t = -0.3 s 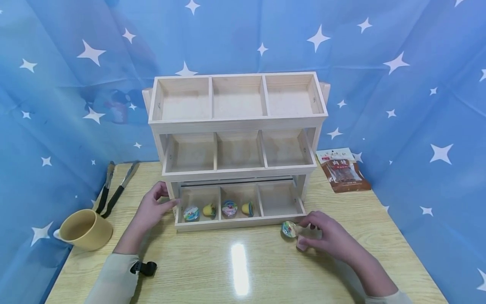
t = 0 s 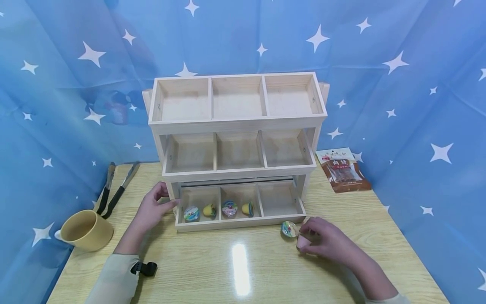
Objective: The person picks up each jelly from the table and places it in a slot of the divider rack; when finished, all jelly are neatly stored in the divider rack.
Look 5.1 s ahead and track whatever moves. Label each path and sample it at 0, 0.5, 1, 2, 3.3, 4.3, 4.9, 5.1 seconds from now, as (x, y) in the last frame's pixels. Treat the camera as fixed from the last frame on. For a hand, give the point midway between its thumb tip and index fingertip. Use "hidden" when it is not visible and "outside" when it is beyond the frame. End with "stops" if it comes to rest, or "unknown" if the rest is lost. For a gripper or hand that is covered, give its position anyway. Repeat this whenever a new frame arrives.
pink jelly cup: (303, 243) (303, 241) (310, 235) (279, 205) (268, 204) stops
right hand: (306, 243) (306, 246) (314, 240) (286, 209) (275, 208) (286, 212) (298, 230) (299, 232)

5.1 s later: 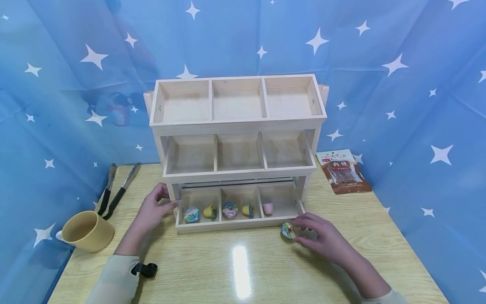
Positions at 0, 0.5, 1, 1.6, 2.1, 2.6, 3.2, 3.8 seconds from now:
yellow jelly cup: (288, 231) (289, 231) (287, 241) (286, 241) (287, 223) (287, 205) (285, 203) hidden
right hand: (299, 233) (297, 237) (291, 246) (288, 245) (290, 228) (289, 209) (289, 205) unknown

